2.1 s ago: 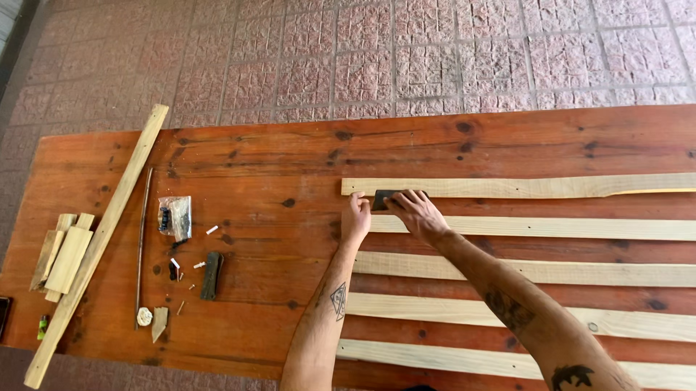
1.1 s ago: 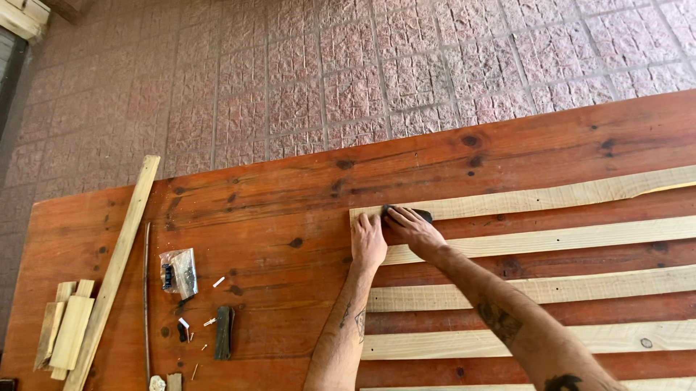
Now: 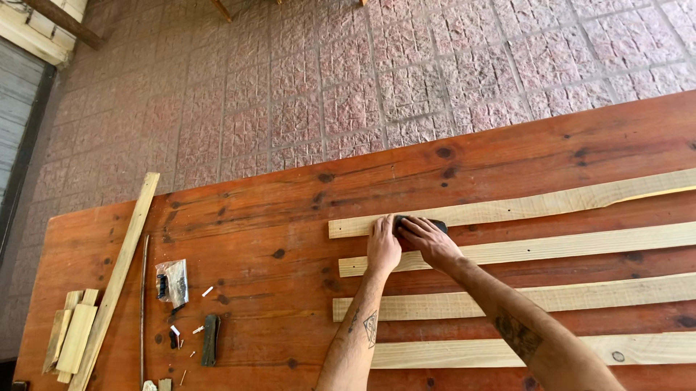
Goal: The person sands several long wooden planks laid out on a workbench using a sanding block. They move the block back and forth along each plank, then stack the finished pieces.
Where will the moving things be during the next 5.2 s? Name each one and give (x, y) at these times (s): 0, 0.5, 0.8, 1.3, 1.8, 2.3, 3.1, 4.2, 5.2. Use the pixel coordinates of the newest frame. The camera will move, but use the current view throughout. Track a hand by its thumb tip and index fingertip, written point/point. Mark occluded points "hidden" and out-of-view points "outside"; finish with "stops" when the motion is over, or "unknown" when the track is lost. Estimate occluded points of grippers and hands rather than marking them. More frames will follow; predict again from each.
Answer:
dark sanding block: (420, 227) (448, 221) (484, 224) (490, 225) (503, 221) (508, 212) (546, 221) (570, 201) (628, 197)
left hand: (392, 238)/(393, 214) (423, 231)/(423, 209) (427, 234)/(427, 214) (436, 236)/(431, 218) (467, 231)/(469, 211) (470, 231)/(470, 213) (492, 235)/(487, 213) (519, 229)/(527, 209) (516, 230)/(526, 207)
right hand: (418, 241)/(398, 228) (441, 235)/(421, 220) (480, 238)/(457, 226) (491, 238)/(465, 226) (505, 233)/(479, 222) (505, 227)/(482, 213) (547, 235)/(518, 222) (563, 217)/(540, 204) (619, 213)/(593, 194)

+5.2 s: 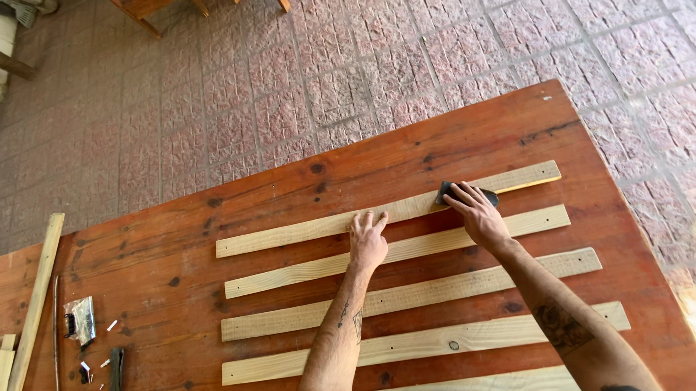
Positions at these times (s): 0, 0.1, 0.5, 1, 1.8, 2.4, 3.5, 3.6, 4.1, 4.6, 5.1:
dark sanding block: (467, 195) (459, 191) (480, 197) (486, 203) (514, 180) (524, 176) (568, 170) (567, 162) (532, 232) (421, 266) (281, 293)
left hand: (377, 236)/(386, 213) (377, 237)/(385, 214) (376, 238)/(385, 214) (375, 238)/(384, 214) (374, 239)/(385, 214) (374, 238)/(385, 214) (371, 237)/(385, 213) (371, 237)/(384, 212) (378, 240)/(383, 214) (326, 308)/(321, 285) (239, 312)/(235, 290)
right hand: (462, 211)/(439, 196) (454, 206)/(433, 192) (479, 212)/(452, 199) (487, 217)/(460, 205) (504, 195)/(484, 178) (513, 192)/(496, 173) (559, 180)/(537, 163) (558, 174)/(537, 156) (536, 249)/(505, 231) (430, 280)/(398, 269) (289, 304)/(261, 302)

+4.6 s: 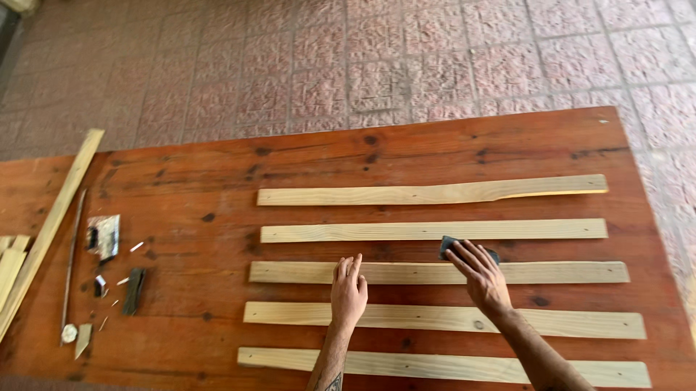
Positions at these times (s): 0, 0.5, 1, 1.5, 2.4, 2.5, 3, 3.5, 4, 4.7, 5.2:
dark sanding block: (469, 252) (322, 252) (293, 238) (305, 238) (315, 240) (323, 239) (318, 243) (329, 240) (336, 238) (349, 244) (357, 240)
left hand: (361, 276)/(361, 253) (274, 263)/(273, 241) (266, 252)/(269, 230) (270, 254)/(277, 239) (269, 260)/(276, 244) (269, 259)/(277, 243) (271, 259)/(277, 242) (294, 256)/(303, 233) (296, 259)/(306, 243) (300, 259)/(306, 243) (320, 261)/(322, 240)
right hand: (473, 266)/(447, 250) (326, 265)/(301, 256) (289, 250)/(278, 245) (303, 252)/(287, 245) (312, 255)/(296, 248) (319, 255)/(302, 245) (318, 259)/(299, 250) (328, 256)/(312, 247) (333, 253)/(316, 243) (347, 260)/(330, 250) (356, 256)/(338, 246)

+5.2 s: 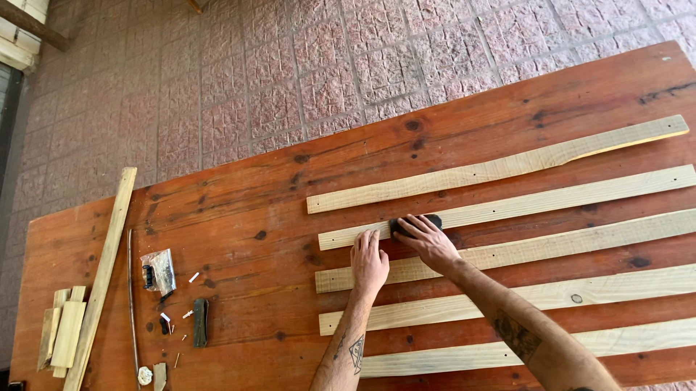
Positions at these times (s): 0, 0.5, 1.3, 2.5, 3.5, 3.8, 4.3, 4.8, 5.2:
dark sanding block: (415, 226) (435, 219) (450, 222) (467, 217) (521, 214) (499, 214) (527, 206) (569, 199) (555, 212)
left hand: (380, 254)/(378, 233) (401, 252)/(404, 229) (413, 250)/(411, 227) (422, 248)/(425, 226) (453, 240)/(452, 218) (471, 235)/(470, 205) (485, 233)/(486, 207) (494, 234)/(495, 213) (496, 236)/(502, 213)
right hand: (417, 243)/(396, 235) (432, 235)/(415, 228) (450, 242)/(431, 235) (467, 235)/(444, 223) (520, 230)/(494, 221) (502, 232)/(478, 224) (526, 224)/(501, 213) (565, 214)/(538, 202) (554, 227)/(528, 216)

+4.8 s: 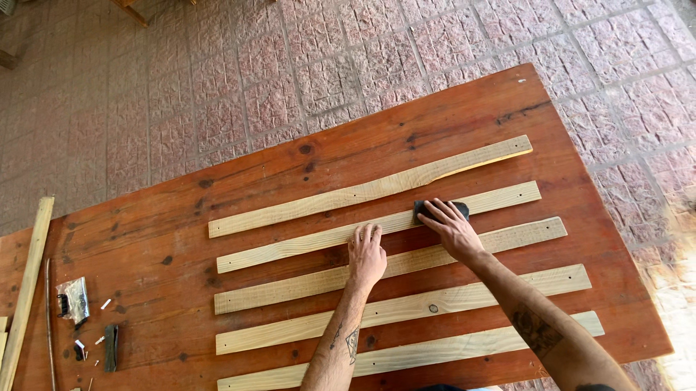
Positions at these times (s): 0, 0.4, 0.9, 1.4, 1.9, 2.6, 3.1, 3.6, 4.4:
dark sanding block: (440, 213) (429, 225) (438, 214) (464, 209) (486, 208) (507, 199) (511, 211) (515, 206) (550, 193)
right hand: (438, 227)/(415, 217) (429, 240)/(406, 230) (436, 230)/(413, 217) (459, 224)/(436, 209) (482, 226)/(458, 209) (502, 217)/(478, 198) (510, 225)/(484, 211) (516, 221)/(488, 207) (544, 209)/(520, 191)

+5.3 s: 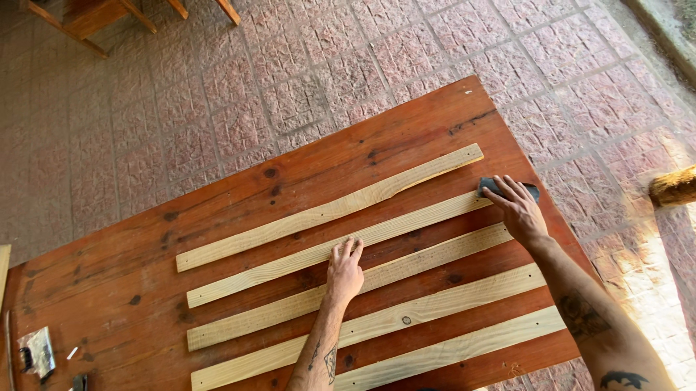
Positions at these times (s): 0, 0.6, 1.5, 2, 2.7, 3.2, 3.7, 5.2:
dark sanding block: (508, 191) (459, 260) (238, 337) (223, 329) (228, 330) (232, 329) (237, 320) (281, 324)
left hand: (356, 267)/(362, 242) (348, 294)/(348, 268) (203, 355)/(189, 331) (202, 343)/(194, 318) (199, 347)/(196, 323) (205, 345)/(208, 323) (208, 348)/(214, 331) (219, 348)/(222, 328)
right hand: (503, 203)/(481, 188) (464, 270)/(437, 261) (244, 345)/(221, 349) (225, 340)/(203, 341) (239, 344)/(210, 344) (242, 344)/(214, 341) (238, 337)/(221, 331) (282, 335)/(261, 328)

